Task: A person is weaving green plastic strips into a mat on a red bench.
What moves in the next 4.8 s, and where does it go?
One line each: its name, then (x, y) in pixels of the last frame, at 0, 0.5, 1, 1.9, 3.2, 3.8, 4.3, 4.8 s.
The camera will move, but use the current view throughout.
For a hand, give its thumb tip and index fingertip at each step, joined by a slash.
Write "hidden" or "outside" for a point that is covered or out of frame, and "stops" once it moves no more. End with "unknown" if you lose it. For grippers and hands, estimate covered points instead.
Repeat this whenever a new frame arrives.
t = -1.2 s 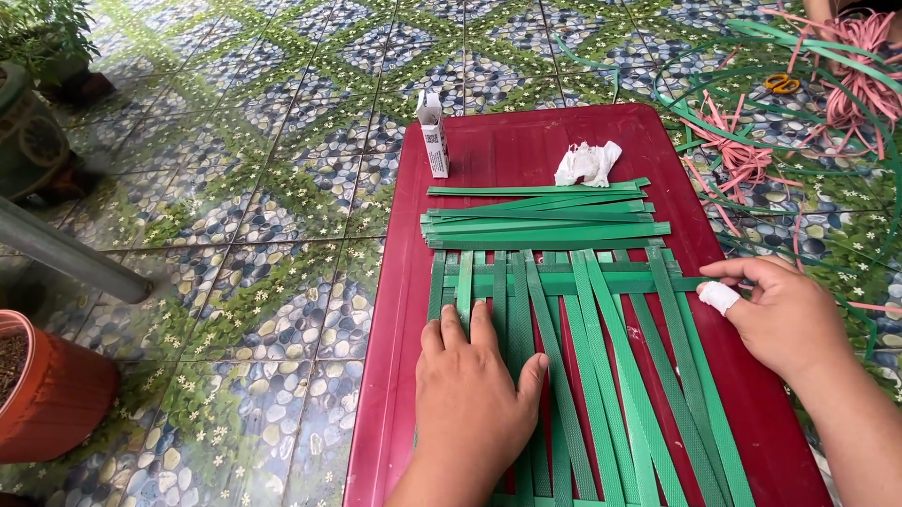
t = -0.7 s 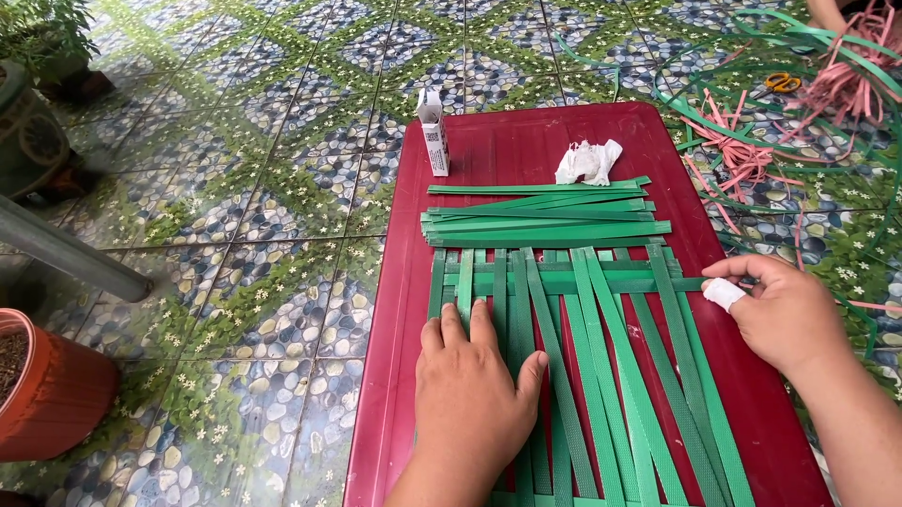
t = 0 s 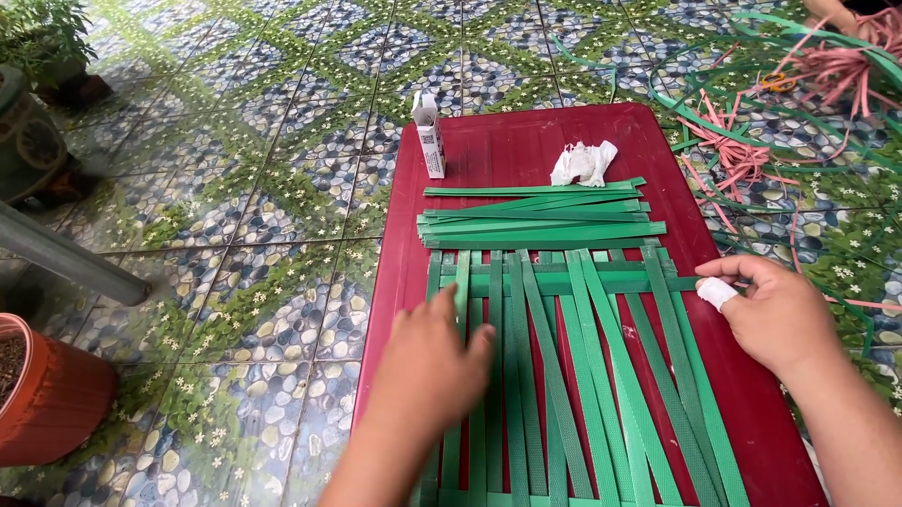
left hand: (488, 326)/(448, 284) (433, 303)/(448, 284) (439, 304)/(443, 289) (444, 306)/(448, 296) (445, 310)/(427, 277) (441, 306)/(427, 276) (438, 298)/(430, 279) (435, 298)/(436, 284)
right hand: (706, 289)/(697, 278) (704, 287)/(694, 279) (704, 286)/(694, 279) (693, 292)/(692, 272) (694, 293)/(691, 275) (687, 303)/(680, 275) (689, 307)/(677, 284) (701, 312)/(673, 287)

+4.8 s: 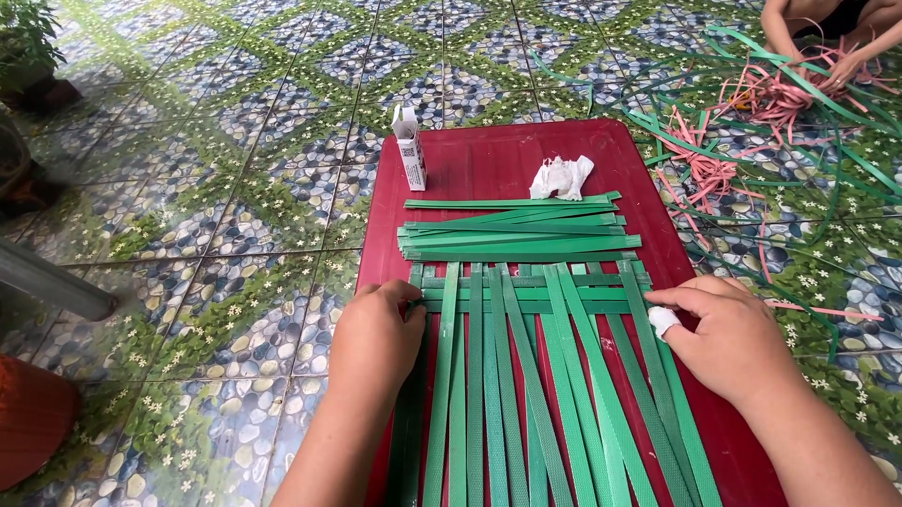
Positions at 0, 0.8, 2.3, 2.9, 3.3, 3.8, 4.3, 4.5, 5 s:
left hand: (414, 312)/(416, 297) (419, 314)/(426, 300) (479, 346)/(464, 291) (488, 360)/(474, 305) (485, 357)/(475, 306) (483, 357)/(471, 301) (528, 410)/(525, 328) (530, 422)/(532, 338) (538, 413)/(525, 332)
right hand: (675, 322)/(649, 298) (666, 325)/(656, 301) (577, 346)/(572, 293) (515, 427)/(493, 350) (504, 423)/(493, 345) (500, 401)/(504, 330) (562, 403)/(527, 341) (582, 407)/(536, 335) (573, 411)/(543, 344)

